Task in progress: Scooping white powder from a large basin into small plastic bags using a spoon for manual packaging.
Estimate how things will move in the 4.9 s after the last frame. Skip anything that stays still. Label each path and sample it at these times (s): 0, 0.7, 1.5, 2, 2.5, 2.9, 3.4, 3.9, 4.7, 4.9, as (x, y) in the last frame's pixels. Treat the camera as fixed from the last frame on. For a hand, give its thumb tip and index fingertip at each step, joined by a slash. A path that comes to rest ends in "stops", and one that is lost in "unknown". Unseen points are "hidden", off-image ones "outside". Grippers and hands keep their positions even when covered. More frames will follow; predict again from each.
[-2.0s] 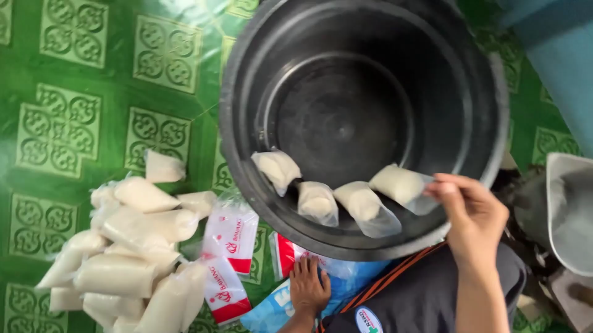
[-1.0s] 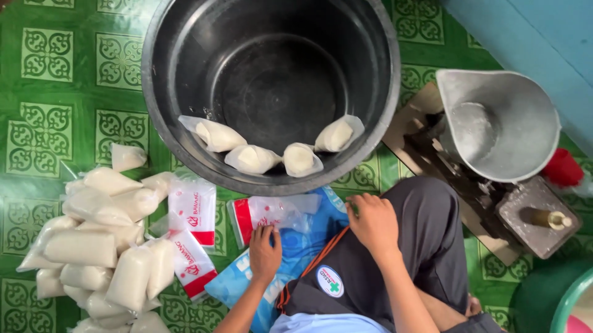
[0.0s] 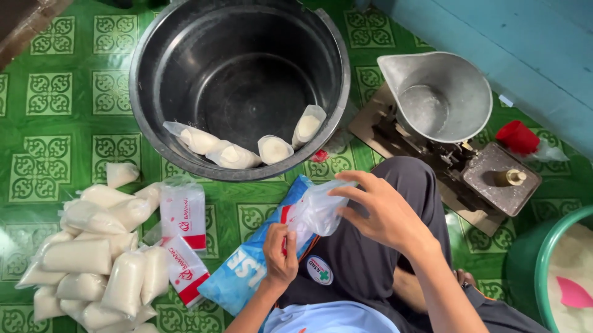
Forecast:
red and white packet of plastic bags: (304, 216) (278, 209) (315, 194) (315, 194) (315, 194) (315, 194) (279, 208) (292, 214) (321, 231) (326, 233)
small clear plastic bag: (326, 202) (417, 174) (528, 211) (554, 238) (528, 232) (465, 242) (469, 248) (429, 227) (404, 238) (420, 249)
left hand: (293, 233)/(293, 234) (255, 223)/(255, 224) (415, 203)/(419, 180) (505, 212)/(512, 202) (472, 187)/(480, 180) (370, 174)/(373, 168) (293, 233)/(277, 187) (280, 224)/(279, 210) (329, 250)/(314, 228) (336, 245)/(320, 226)
right hand: (342, 213)/(331, 195) (451, 169)/(445, 167) (570, 228)/(561, 208) (571, 251)/(568, 222) (553, 262)/(546, 236) (497, 260)/(488, 245) (491, 234)/(495, 239) (431, 229)/(423, 202) (346, 243)/(348, 241) (361, 242)/(360, 239)

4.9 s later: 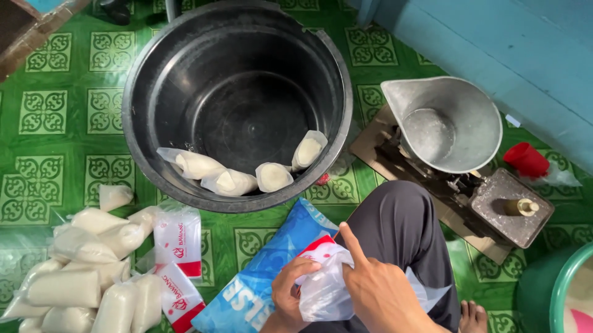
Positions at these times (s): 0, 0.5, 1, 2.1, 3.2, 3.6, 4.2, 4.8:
red and white packet of plastic bags: (323, 276) (333, 268) (354, 270) (288, 237) (298, 233) (310, 233) stops
small clear plastic bag: (423, 291) (437, 282) (501, 305) (511, 292) (451, 246) (477, 250) stops
small clear plastic bag: hidden hidden (374, 278) (444, 266) (472, 263) (530, 307) (576, 320) (579, 309)
left hand: (335, 286)/(318, 266) (335, 284)/(322, 260) (352, 284)/(342, 256) (265, 258)/(271, 234) (287, 261)/(305, 229) (451, 296)/(469, 267) outside (579, 302)/(584, 299)
right hand: (361, 281)/(360, 277) (362, 275)/(366, 273) (397, 284)/(398, 284) (505, 248)/(502, 249) (479, 266)/(479, 264) (544, 294)/(548, 301) (591, 313)/(590, 318) (592, 320)/(592, 316)

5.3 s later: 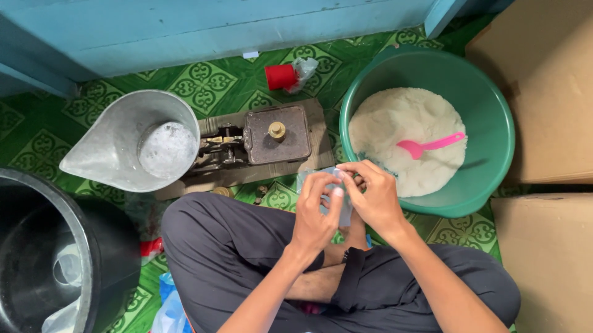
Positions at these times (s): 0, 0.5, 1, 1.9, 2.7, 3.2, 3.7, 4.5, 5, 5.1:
pink plastic spoon: (428, 146) (428, 146) (428, 146) (428, 146) (436, 139) (463, 125) (457, 120) (463, 129) (441, 118) (433, 119)
small clear plastic bag: (335, 196) (330, 192) (315, 187) (333, 188) (369, 167) (387, 148) (390, 142) (377, 151) (366, 161) (367, 163)
left hand: (338, 188)/(342, 185) (316, 197)/(326, 194) (307, 187)/(310, 183) (319, 195)/(331, 172) (362, 176)/(368, 152) (389, 152)/(385, 129) (397, 143)/(390, 120) (378, 162)/(374, 135) (365, 175)/(364, 148) (366, 176)/(365, 150)
right hand: (344, 173)/(339, 167) (349, 172)/(350, 173) (331, 182)/(331, 191) (462, 134)/(494, 123) (460, 134)/(456, 132) (516, 117)/(510, 116) (495, 106)/(487, 106) (513, 124)/(511, 118) (446, 119)/(446, 114) (435, 123)/(436, 114)

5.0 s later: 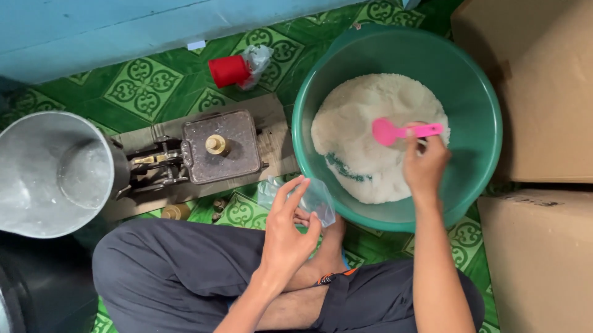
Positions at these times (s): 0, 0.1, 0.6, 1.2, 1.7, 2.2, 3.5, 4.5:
pink plastic spoon: (404, 132) (396, 132) (411, 130) (431, 134) (388, 176) (419, 155) (408, 127) (367, 179)
small clear plastic bag: (313, 201) (315, 202) (327, 189) (334, 173) (336, 175) (329, 178) (329, 180) (334, 176)
left hand: (313, 218)/(310, 185) (314, 218)/(312, 186) (324, 201)/(317, 168) (337, 180)/(326, 149) (340, 181)/(327, 147) (330, 189)/(322, 156) (329, 190)/(315, 154) (338, 182)/(328, 149)
right hand: (410, 133)/(409, 127) (398, 137)/(399, 126) (439, 128)/(434, 123) (499, 121)/(489, 116) (405, 167)/(391, 171) (474, 151)/(467, 144) (446, 117)/(441, 115) (370, 178)/(373, 174)

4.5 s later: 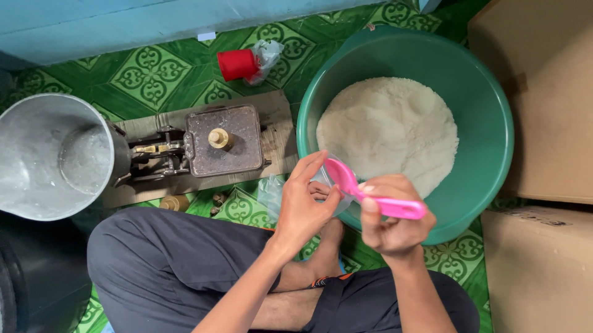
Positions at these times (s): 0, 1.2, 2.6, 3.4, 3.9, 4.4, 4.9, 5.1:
pink plastic spoon: (365, 196) (380, 137) (415, 164) (437, 150) (368, 136) (367, 140) (407, 139) (423, 143)
small clear plastic bag: (332, 185) (327, 213) (334, 187) (322, 186) (302, 200) (300, 200) (317, 187) (323, 183)
left hand: (336, 192)/(327, 157) (325, 229)/(321, 195) (336, 197)/(327, 163) (320, 198)/(313, 163) (301, 217)/(295, 185) (299, 217)/(292, 184) (321, 199)/(309, 163) (321, 196)/(315, 162)
right hand: (368, 194)/(371, 189) (387, 137)/(386, 131) (464, 150)/(458, 140) (504, 147)/(500, 135) (375, 139)/(377, 129) (385, 139)/(382, 134) (455, 128)/(446, 123) (479, 133)/(472, 125)

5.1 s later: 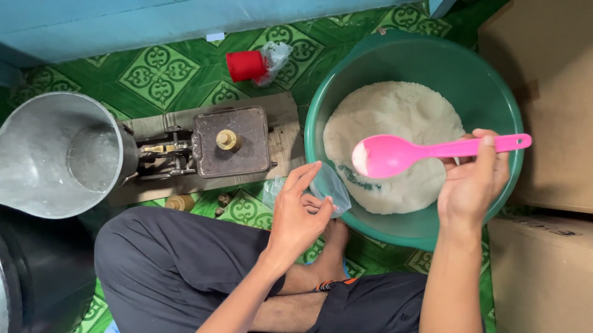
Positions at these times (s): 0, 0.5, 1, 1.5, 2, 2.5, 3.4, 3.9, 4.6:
pink plastic spoon: (431, 151) (410, 176) (398, 194) (430, 143) (382, 144) (404, 141) (404, 172) (400, 188) (408, 145)
small clear plastic bag: (330, 190) (337, 191) (333, 187) (317, 196) (312, 204) (318, 194) (336, 191) (330, 192) (302, 208)
left hand: (328, 202)/(322, 168) (338, 203)/(330, 168) (340, 201)/(330, 160) (317, 211)/(310, 176) (312, 220)/(305, 187) (318, 207)/(306, 170) (340, 203)/(331, 168) (334, 203)/(326, 168) (301, 228)/(293, 194)
right hand: (488, 141)/(481, 134) (447, 167)/(435, 155) (427, 182)/(410, 189) (458, 134)/(454, 128) (394, 142)/(394, 137) (441, 134)/(435, 130) (440, 161)/(428, 153) (432, 180)/(419, 174) (416, 143)/(419, 136)

